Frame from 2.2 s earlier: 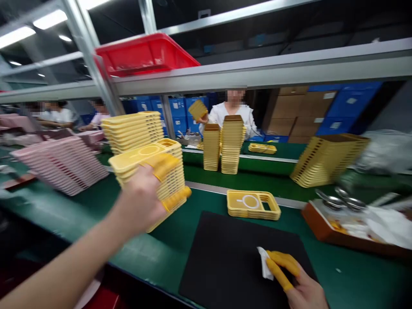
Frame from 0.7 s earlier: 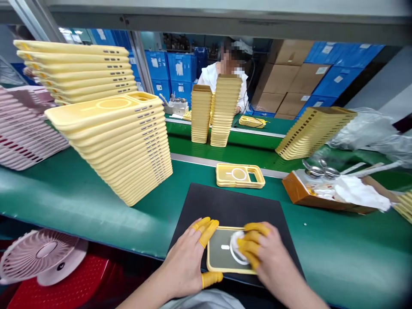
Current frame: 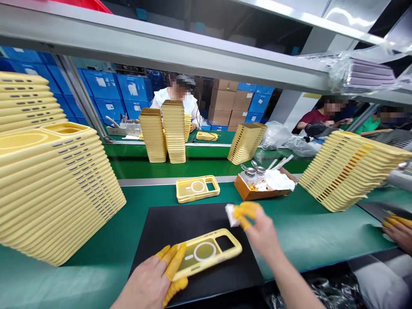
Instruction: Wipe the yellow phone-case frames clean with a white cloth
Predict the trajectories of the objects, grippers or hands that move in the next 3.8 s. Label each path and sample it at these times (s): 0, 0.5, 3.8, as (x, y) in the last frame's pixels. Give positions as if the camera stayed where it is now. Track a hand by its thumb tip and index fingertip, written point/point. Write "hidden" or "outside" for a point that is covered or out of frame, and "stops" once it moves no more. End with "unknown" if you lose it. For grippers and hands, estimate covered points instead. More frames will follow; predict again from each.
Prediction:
white wiping cloth: (232, 215) (241, 187) (241, 227)
yellow phone case: (205, 252) (193, 255) (8, 141)
yellow phone case: (198, 186) (198, 186) (200, 246)
left hand: (181, 277)/(176, 273) (180, 293)/(172, 242) (193, 264)/(196, 257)
right hand: (240, 213)/(237, 211) (239, 189)/(240, 187) (248, 237)/(244, 227)

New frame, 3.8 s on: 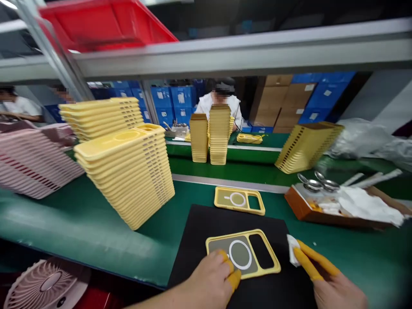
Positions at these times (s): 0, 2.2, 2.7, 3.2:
white wiping cloth: (294, 250) (302, 196) (242, 257) (296, 282)
yellow phone case: (243, 254) (237, 270) (230, 268) (237, 260)
left hand: (233, 270)/(236, 263) outside/(214, 245) outside/(211, 244) (221, 286)/(214, 253)
right hand: (305, 266)/(298, 251) (305, 199)/(305, 198) (249, 260)/(242, 255) (311, 299)/(307, 286)

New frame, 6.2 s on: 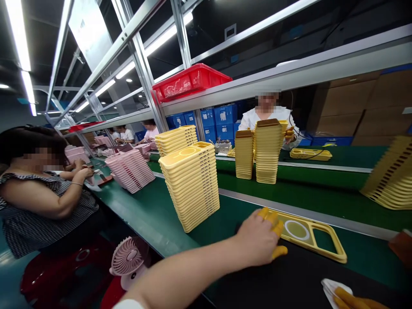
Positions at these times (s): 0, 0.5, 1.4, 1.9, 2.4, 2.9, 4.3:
white wiping cloth: hidden hidden (293, 294) outside outside (305, 284) outside
yellow phone case: (303, 233) outside outside (311, 296) (308, 307) outside outside
left hand: (288, 248)/(278, 224) outside outside/(270, 269) (277, 302)/(278, 284) outside/(277, 272) outside/(268, 264) outside/(276, 268)

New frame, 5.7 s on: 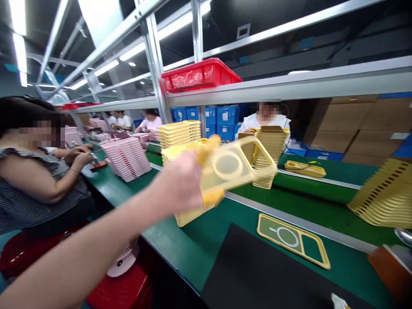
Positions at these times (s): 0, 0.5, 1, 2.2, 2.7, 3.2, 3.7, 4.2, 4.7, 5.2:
yellow phone case: (235, 165) (193, 143) stops
yellow phone case: (292, 239) (292, 239) (293, 238) outside outside outside outside outside outside (282, 296)
left hand: (225, 192)/(218, 149) (192, 156)/(185, 134) (288, 257)/(283, 235) outside/(257, 272) outside/(256, 273) outside/(256, 273) outside/(256, 274) outside/(257, 274) outside/(258, 276) (259, 272)/(267, 274)

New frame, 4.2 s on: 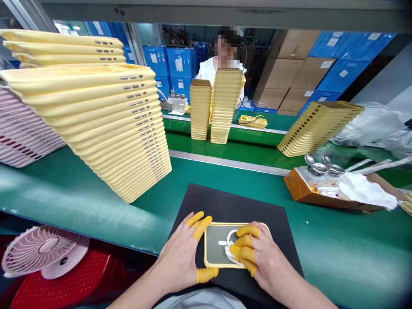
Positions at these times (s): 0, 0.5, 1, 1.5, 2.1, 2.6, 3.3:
white wiping cloth: (232, 252) (244, 232) (300, 224) (211, 266) (224, 260) (246, 252) (248, 257)
yellow phone case: (237, 245) (238, 245) (235, 226) (233, 248) (233, 247) stops
left hand: (216, 269)/(213, 220) (213, 265)/(213, 221) (213, 220)/(221, 217) (216, 279)/(207, 223) (215, 274)/(205, 222) (214, 268)/(209, 224) (214, 266)/(209, 224)
right hand: (247, 249)/(241, 254) (244, 233)/(237, 231) (312, 232)/(304, 222) (221, 260)/(211, 258) (235, 262)/(223, 256) (256, 260)/(246, 252) (266, 277)/(256, 267)

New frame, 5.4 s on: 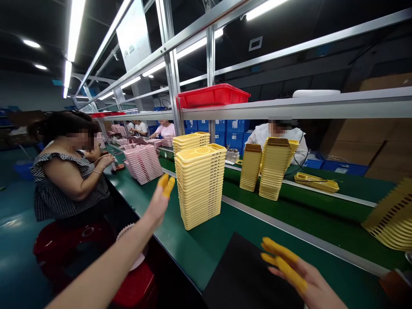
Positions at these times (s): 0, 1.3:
left hand: (174, 180)/(170, 175) (180, 173)/(187, 178)
right hand: (279, 264)/(268, 246) (207, 193)/(206, 192)

